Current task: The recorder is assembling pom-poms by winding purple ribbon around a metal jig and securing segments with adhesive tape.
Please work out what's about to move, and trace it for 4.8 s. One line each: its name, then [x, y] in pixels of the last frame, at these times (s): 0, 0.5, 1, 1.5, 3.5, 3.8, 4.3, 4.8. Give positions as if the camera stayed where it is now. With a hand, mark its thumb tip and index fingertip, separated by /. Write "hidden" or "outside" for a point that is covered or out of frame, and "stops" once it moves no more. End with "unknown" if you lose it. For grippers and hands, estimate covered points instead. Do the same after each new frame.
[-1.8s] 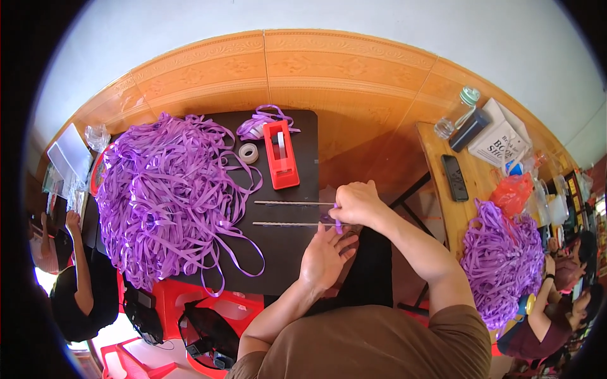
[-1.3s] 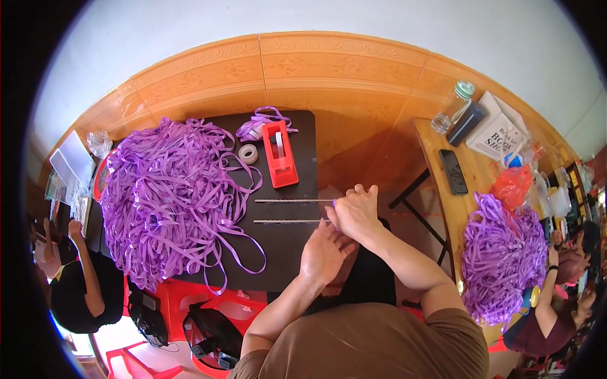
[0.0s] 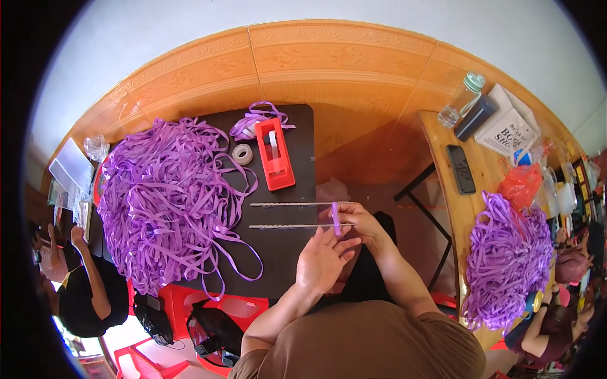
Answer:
right hand: [333, 215]/[329, 217] [330, 217]/[321, 211] [353, 210]/[348, 194] [351, 192]/[332, 194] [339, 208]/[348, 210] [343, 211]/[346, 213] [340, 212]/[342, 211] [343, 214]/[340, 212]

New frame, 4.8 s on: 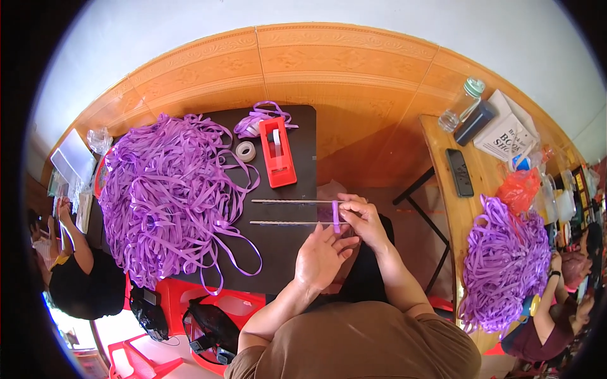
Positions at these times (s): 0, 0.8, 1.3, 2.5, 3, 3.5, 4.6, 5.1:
long purple ribbon strip: hidden hidden hidden [235, 238] [291, 245] [285, 242] [334, 255] [381, 261]
left hand: [317, 224]/[344, 224] [316, 226]/[343, 225] [322, 226]/[342, 222] [226, 232]/[224, 230] [274, 252]/[272, 233] [218, 236]/[222, 226] [263, 242]/[267, 235] [211, 214]/[207, 195]
right hand: [343, 213]/[340, 211] [329, 215]/[317, 215] [332, 206]/[330, 198] [347, 229]/[348, 224] [326, 252]/[317, 249] [344, 246]/[341, 239] [426, 238]/[414, 238] [388, 237]/[384, 237]

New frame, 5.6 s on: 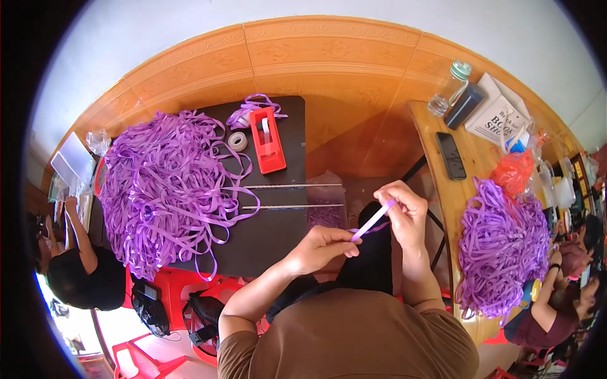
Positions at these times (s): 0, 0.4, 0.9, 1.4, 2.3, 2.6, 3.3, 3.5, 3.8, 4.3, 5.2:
long purple ribbon strip: [372, 222] [351, 230] [344, 231] [351, 227] [346, 230] [342, 238] [349, 201] [342, 194] [333, 192] [324, 198] [325, 217]
left hand: [355, 244]/[363, 241] [344, 234]/[354, 239] [339, 225]/[352, 233] [341, 235]/[346, 231] [337, 227]/[346, 232] [343, 229]/[347, 233] [346, 215]/[351, 211] [338, 210]/[346, 206] [327, 209]/[337, 207] [323, 213]/[332, 211] [327, 256]/[338, 257]
right hand: [381, 197]/[379, 197] [359, 219]/[359, 211] [357, 233]/[347, 223] [361, 222]/[356, 210] [357, 231]/[351, 221] [357, 231]/[350, 222] [355, 191]/[350, 184] [348, 182]/[340, 175] [337, 179]/[329, 173] [323, 205]/[318, 203] [323, 245]/[323, 247]

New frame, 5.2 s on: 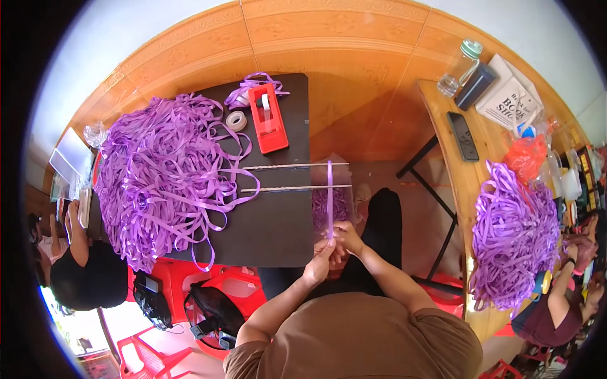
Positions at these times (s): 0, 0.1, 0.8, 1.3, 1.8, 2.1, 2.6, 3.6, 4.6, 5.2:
long purple ribbon strip: [330, 201] [329, 200] [326, 208] [329, 211] [330, 211] [329, 211] [328, 212] [344, 208] [357, 262] [353, 266]
left hand: [332, 242]/[344, 244] [331, 244]/[343, 245] [316, 250]/[328, 247] [324, 257]/[324, 250] [330, 264]/[328, 262] [330, 263]/[328, 262] [332, 263]/[330, 262] [350, 220]/[351, 220] [360, 266]/[363, 264] [343, 281]/[345, 280]
right hand: [328, 230]/[328, 233] [326, 231]/[326, 234] [329, 249]/[327, 250] [326, 259]/[326, 260] [331, 264]/[331, 264] [331, 263]/[331, 264] [333, 269]/[333, 266] [347, 261]/[345, 257] [362, 265]/[356, 253] [367, 263]/[362, 259]

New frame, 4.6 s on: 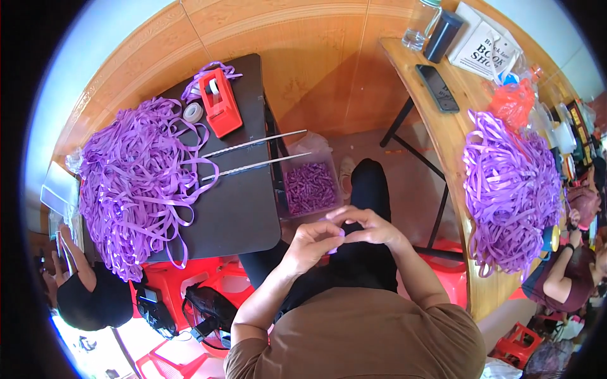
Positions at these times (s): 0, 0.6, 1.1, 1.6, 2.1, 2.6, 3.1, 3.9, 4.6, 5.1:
long purple ribbon strip: [339, 237] [335, 243] [338, 231] [333, 252] [345, 261] [289, 219] [297, 205] [315, 206] [314, 213] [317, 200]
left hand: [341, 241]/[343, 238] [323, 259]/[325, 259] [337, 238]/[344, 234] [338, 244]/[345, 244] [324, 258]/[328, 261] [128, 246]/[129, 235] [151, 226]/[153, 220] [142, 237]/[143, 225] [139, 241]/[143, 232] [151, 232]/[148, 220]
right hand: [346, 240]/[337, 228] [352, 237]/[346, 233] [347, 242]/[341, 235] [348, 246]/[343, 244] [368, 238]/[365, 239] [441, 164]/[435, 162] [475, 174]/[472, 168] [469, 175]/[468, 173] [470, 184]/[470, 175] [468, 184]/[468, 175]

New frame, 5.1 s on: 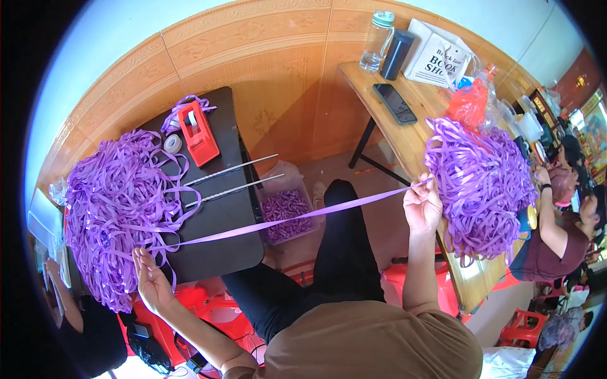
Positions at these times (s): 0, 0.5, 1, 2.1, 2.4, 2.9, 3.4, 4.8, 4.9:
long purple ribbon strip: [292, 218] [292, 223] [290, 229] [273, 236] [273, 235] [274, 232] [277, 230] [283, 229] [283, 229]
left hand: [137, 264]/[134, 251] [127, 263]/[129, 253] [125, 264]/[129, 258] [128, 267]/[126, 253] [120, 267]/[124, 260] [130, 264]/[133, 259] [131, 264]/[132, 256] [134, 253]/[138, 249] [134, 252]/[138, 249]

